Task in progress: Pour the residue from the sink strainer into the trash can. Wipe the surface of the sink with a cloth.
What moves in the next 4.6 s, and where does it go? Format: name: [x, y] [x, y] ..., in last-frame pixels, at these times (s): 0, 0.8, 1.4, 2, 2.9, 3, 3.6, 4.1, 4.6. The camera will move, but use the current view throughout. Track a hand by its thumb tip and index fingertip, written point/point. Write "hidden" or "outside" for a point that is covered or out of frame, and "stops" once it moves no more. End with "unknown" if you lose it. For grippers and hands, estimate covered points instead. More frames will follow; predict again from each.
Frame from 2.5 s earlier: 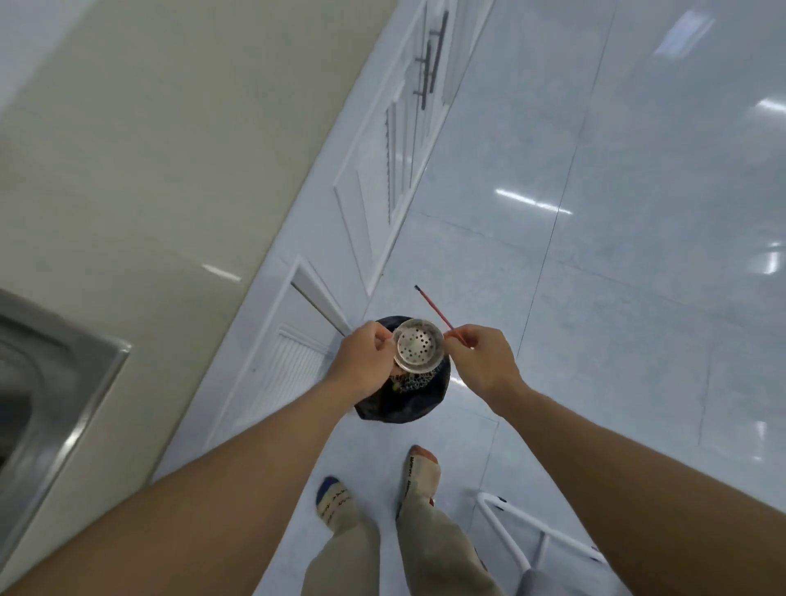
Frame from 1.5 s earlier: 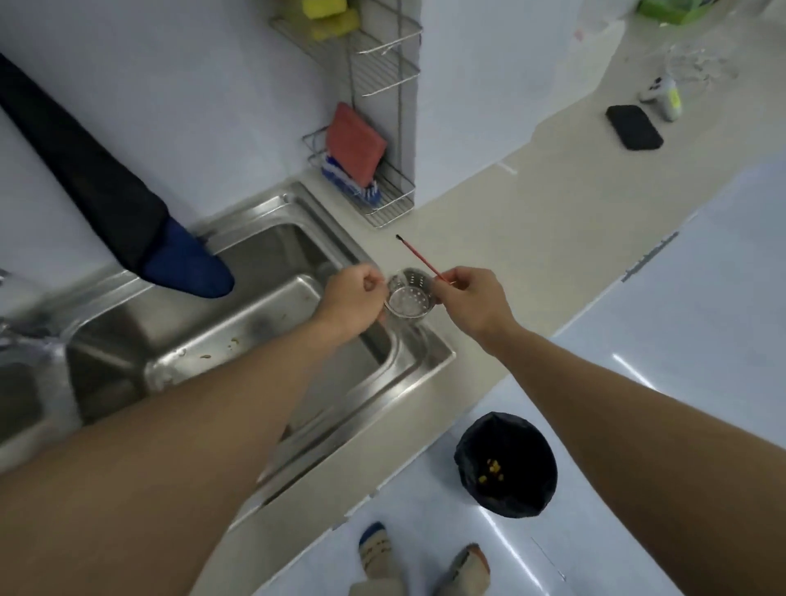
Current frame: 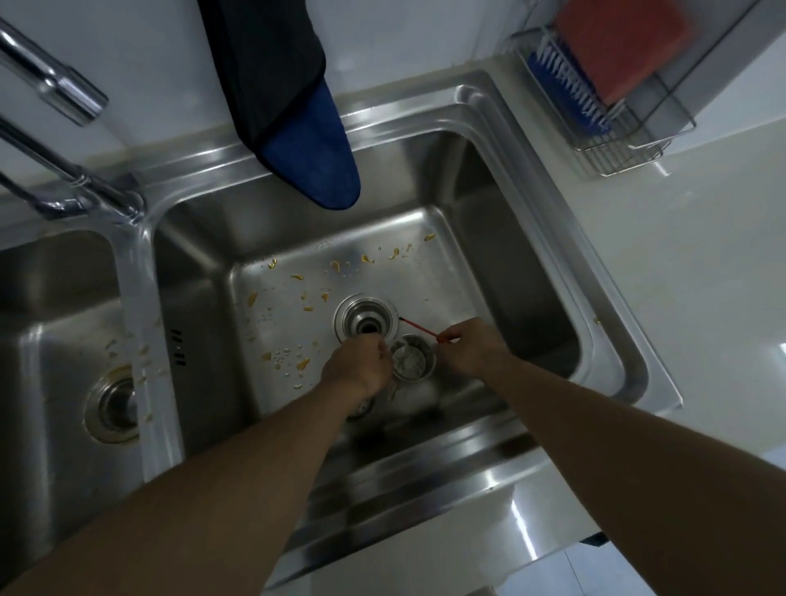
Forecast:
thin red stick brush: [421, 328] [675, 132] [657, 95] [636, 115] [675, 110] hidden hidden hidden hidden
blue and dark gray cloth: [285, 92] [285, 92] [285, 92] [285, 92] [285, 92] [285, 92] [285, 92] [285, 92] outside
left hand: [388, 349]/[386, 360] [530, 213]/[507, 196] [563, 185]/[528, 149] [560, 189]/[525, 151] [560, 193]/[534, 149] [549, 187]/[528, 146] outside unknown
right hand: [435, 344]/[437, 340] [693, 171]/[653, 190] [676, 107]/[671, 123] [649, 129]/[643, 127] [682, 120]/[676, 118] [688, 115]/[686, 109] outside outside unknown

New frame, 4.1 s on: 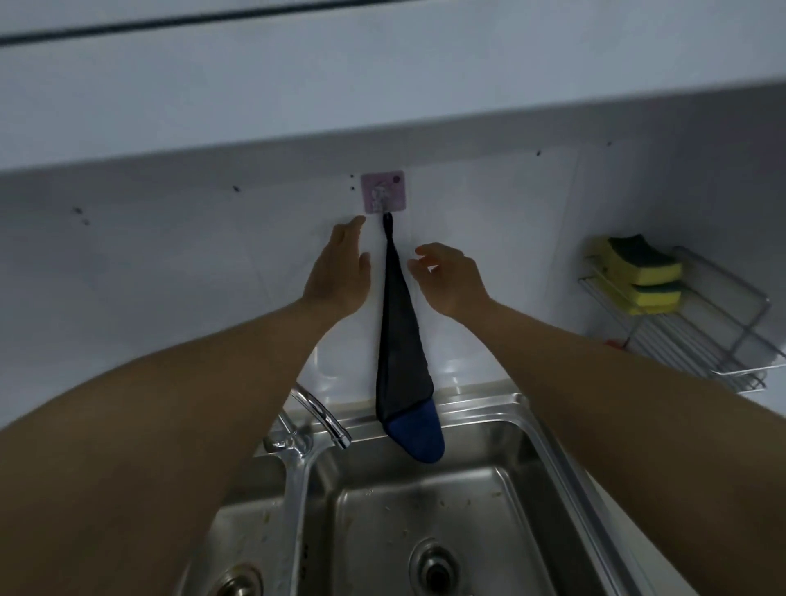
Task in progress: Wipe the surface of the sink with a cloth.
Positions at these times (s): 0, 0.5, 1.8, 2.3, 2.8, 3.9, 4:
blue and dark gray cloth: [404, 356] [404, 353] [423, 363] [475, 414] [464, 440] [461, 416] [462, 409]
left hand: [364, 252]/[361, 218] [371, 235]/[389, 212] [424, 264]/[413, 294] [461, 332]/[482, 338] [438, 367]/[463, 374] [422, 406]/[412, 409] [427, 479]/[415, 440]
right hand: [411, 260]/[414, 254] [396, 219]/[391, 232] [429, 215]/[427, 226] [514, 272]/[506, 282] [496, 388]/[499, 401] [520, 337]/[526, 353] [519, 334]/[525, 348]

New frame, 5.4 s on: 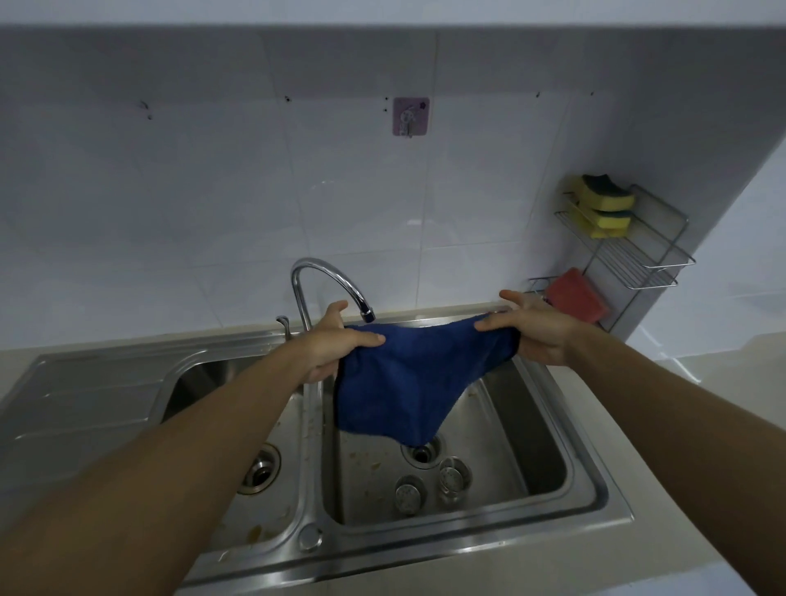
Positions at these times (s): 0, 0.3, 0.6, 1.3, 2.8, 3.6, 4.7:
blue and dark gray cloth: [415, 375] [417, 384] [412, 375] [416, 373] [415, 360] [326, 395] [116, 478]
left hand: [384, 341]/[354, 303] [365, 370]/[367, 340] [359, 352]/[374, 342] [362, 363]/[384, 341] [393, 331]/[387, 336] [297, 385]/[301, 379] [51, 546]/[48, 512]
right hand: [474, 330]/[491, 295] [477, 358]/[478, 330] [475, 336]/[469, 336] [458, 321]/[464, 328] [447, 331]/[433, 336] [345, 371]/[342, 376] [129, 510]/[105, 501]

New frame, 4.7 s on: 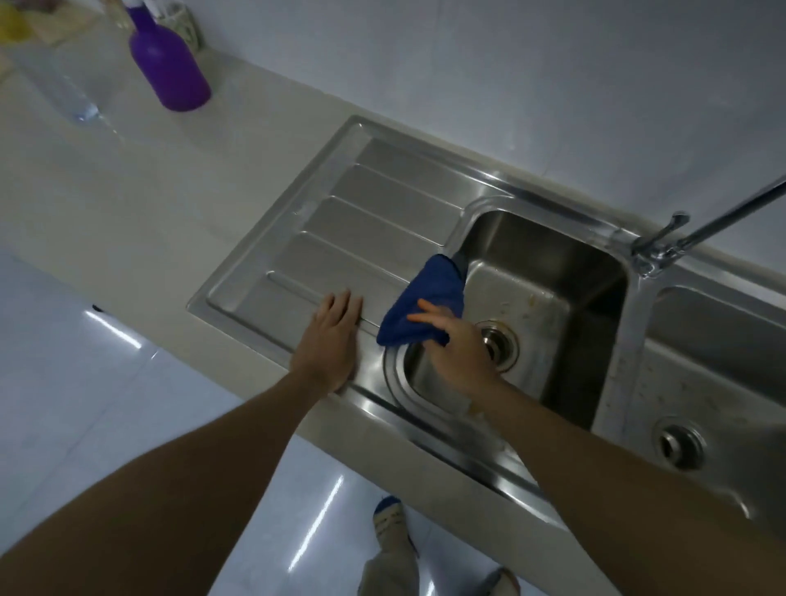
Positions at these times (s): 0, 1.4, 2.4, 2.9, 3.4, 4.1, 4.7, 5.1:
blue and dark gray cloth: [425, 304] [472, 224] [442, 260] [431, 294] [450, 349] [478, 428] [425, 397] [486, 431]
left hand: [355, 327]/[355, 293] [363, 289]/[360, 260] [364, 290]/[360, 263] [363, 290]/[360, 261] [381, 306]/[380, 277] [419, 313]/[412, 283] [412, 314]/[411, 283] [421, 315]/[410, 282]
right hand: [428, 342]/[410, 319] [448, 205]/[480, 194] [438, 238]/[472, 225] [430, 268]/[461, 255] unknown

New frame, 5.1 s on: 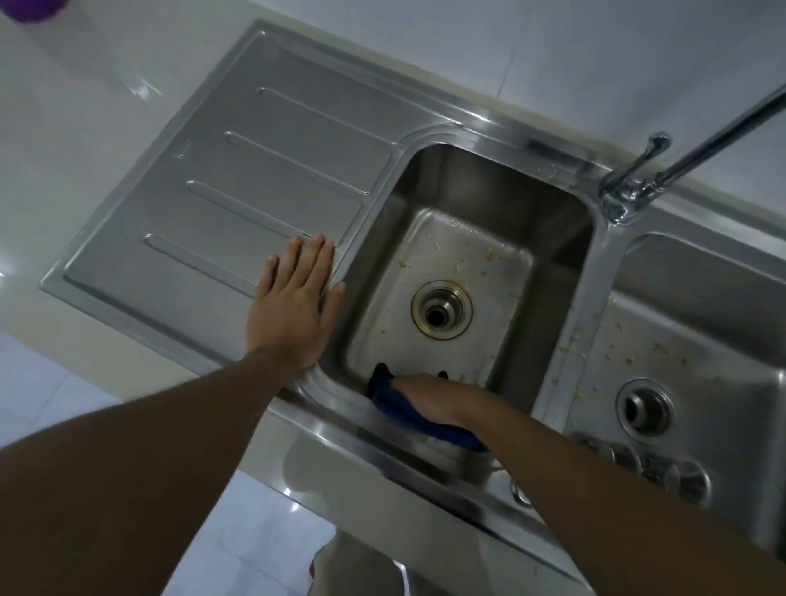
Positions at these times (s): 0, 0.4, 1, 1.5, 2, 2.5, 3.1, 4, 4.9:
blue and dark gray cloth: [420, 413] [482, 433] [409, 435] [469, 461] [549, 342] [576, 288] [573, 252] [534, 196] [540, 192]
left hand: [336, 283]/[324, 241] [379, 334]/[370, 293] [343, 351]/[344, 318] [395, 372]/[378, 326] [444, 391]/[420, 337] [443, 392]/[422, 338] [447, 393]/[425, 338] [365, 252]/[356, 215] [365, 250]/[358, 212]
right hand: [393, 388]/[392, 396] [459, 412]/[480, 415] [389, 425]/[387, 396] [454, 454]/[453, 424] [523, 353]/[539, 314] [557, 296]/[578, 264] [570, 250]/[577, 230] [523, 217]/[518, 151] [532, 203]/[559, 143]

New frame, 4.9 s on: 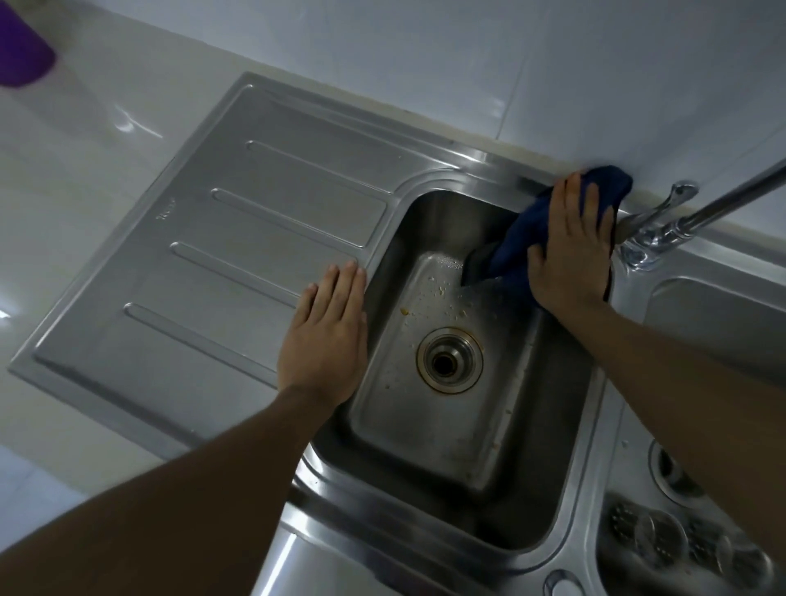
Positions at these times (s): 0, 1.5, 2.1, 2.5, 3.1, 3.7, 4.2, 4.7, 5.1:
blue and dark gray cloth: [549, 236] [447, 295] [466, 303] [382, 389] [397, 395] [471, 478] [520, 315] [486, 341] [456, 363]
right hand: [540, 247]/[566, 185] [420, 288]/[439, 268] [456, 297]/[472, 275] [373, 410]/[375, 375] [394, 424]/[375, 387] [475, 474]/[451, 438] [521, 324]/[520, 287] [476, 376]/[493, 312] [459, 353]/[462, 335]

